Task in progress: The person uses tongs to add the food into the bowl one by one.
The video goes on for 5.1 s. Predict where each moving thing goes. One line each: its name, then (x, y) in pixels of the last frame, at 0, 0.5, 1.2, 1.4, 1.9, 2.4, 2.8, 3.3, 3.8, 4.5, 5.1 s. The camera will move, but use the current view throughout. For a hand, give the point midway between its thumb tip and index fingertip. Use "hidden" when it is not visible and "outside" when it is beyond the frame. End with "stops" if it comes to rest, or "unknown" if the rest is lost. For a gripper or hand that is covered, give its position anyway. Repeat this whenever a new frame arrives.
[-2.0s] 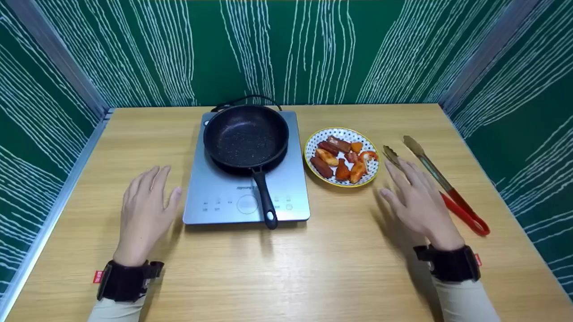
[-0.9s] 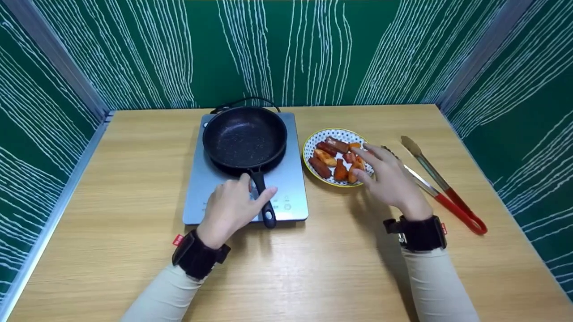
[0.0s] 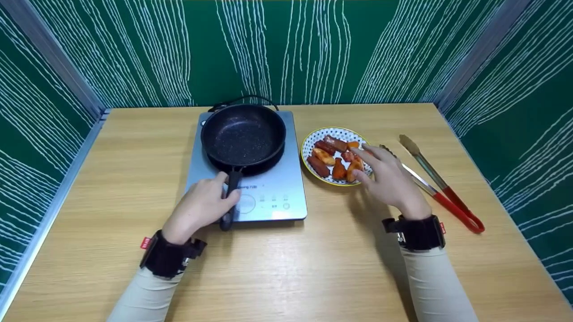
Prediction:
metal tongs with red handles: (437, 183) (437, 183) (437, 183) (437, 183) (437, 183) (437, 183) (424, 178) (424, 179) (423, 163) (381, 142) (366, 149)
left hand: (246, 188) (225, 184) (214, 175) stops
right hand: (364, 158) (364, 158) (362, 160) (364, 159) (386, 150) (427, 157) (440, 176) (445, 186) (448, 170) (418, 150) (390, 159)

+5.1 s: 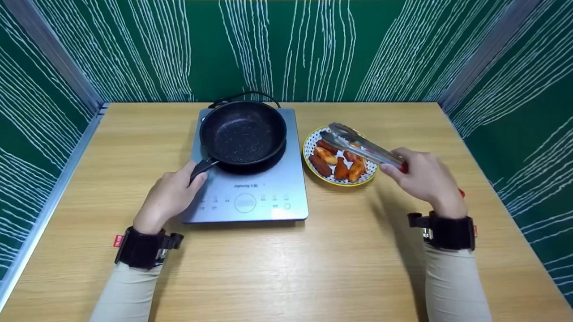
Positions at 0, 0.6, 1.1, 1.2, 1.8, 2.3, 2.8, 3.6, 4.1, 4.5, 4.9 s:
metal tongs with red handles: (383, 157) (379, 168) (374, 168) (374, 168) (374, 167) (377, 158) (379, 166) (367, 163) (365, 160) (338, 149) (298, 133)
orange chicken wing: (325, 156) (325, 156) (322, 152) (322, 153) (322, 152) (324, 156) (324, 156) (326, 151) (326, 147) (307, 126) (259, 124)
right hand: (394, 159) (390, 171) (387, 173) (386, 173) (385, 172) (390, 165) (391, 172) (384, 171) (388, 169) (373, 150) (327, 138)

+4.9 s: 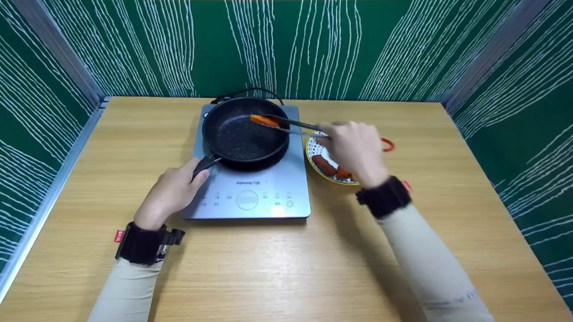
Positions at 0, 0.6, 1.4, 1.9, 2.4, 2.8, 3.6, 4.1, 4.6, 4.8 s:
metal tongs with red handles: (310, 130) (280, 122) (282, 123) (286, 124) (285, 124) (314, 121) (376, 152) (372, 156) stops
orange chicken wing: (263, 121) (241, 119) stops
right hand: (332, 136) (299, 122) (300, 123) (306, 125) (305, 125) (332, 124) (387, 154) (384, 161) stops

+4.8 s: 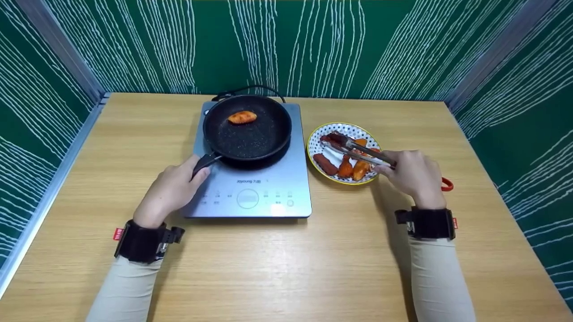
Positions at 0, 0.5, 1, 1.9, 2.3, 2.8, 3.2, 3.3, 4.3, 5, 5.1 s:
metal tongs with red handles: (375, 157) (374, 157) (374, 157) (377, 156) (378, 155) (336, 133) (302, 123) stops
dark red meat piece: (330, 140) (329, 141) (330, 142) (338, 140) (339, 138) (293, 114) (269, 113) (266, 113) (269, 120) stops
right hand: (387, 162) (386, 162) (387, 161) (390, 159) (390, 156) (351, 136) (322, 129) (318, 128) (324, 127) stops

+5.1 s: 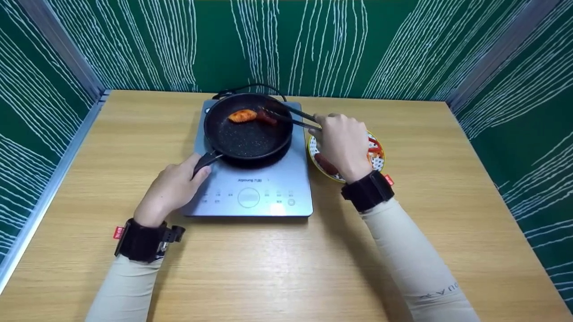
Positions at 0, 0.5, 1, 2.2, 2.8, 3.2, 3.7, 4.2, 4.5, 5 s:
metal tongs with red handles: (304, 120) (363, 125) (390, 148) (381, 155) (381, 157) (381, 156) (380, 156) (380, 153) (375, 148) (355, 136)
light brown pork rib piece: (342, 140) (342, 140) (342, 140) (342, 140) (339, 140) (339, 140) (338, 140) (336, 135) (328, 129) (303, 117)
right hand: (325, 124) (378, 128) (402, 154) (394, 162) (395, 161) (394, 160) (394, 160) (393, 156) (389, 151) (370, 138)

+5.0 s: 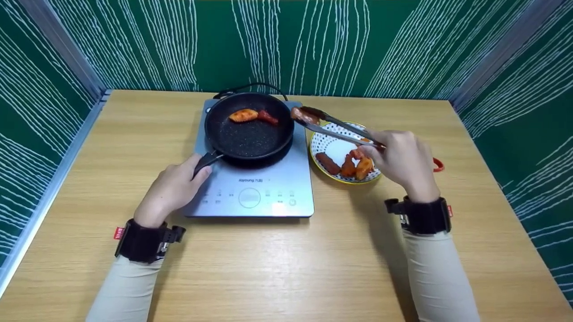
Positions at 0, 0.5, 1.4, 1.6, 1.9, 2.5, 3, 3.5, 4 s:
metal tongs with red handles: (356, 136) (309, 137) (275, 131) (276, 130) (275, 131) (299, 127) (371, 138) (393, 162) (388, 171)
light brown pork rib piece: (304, 116) (260, 128) (233, 128) stops
right hand: (372, 137) (328, 142) (291, 131) (290, 131) (290, 130) (314, 129) (384, 140) (401, 165) (400, 176)

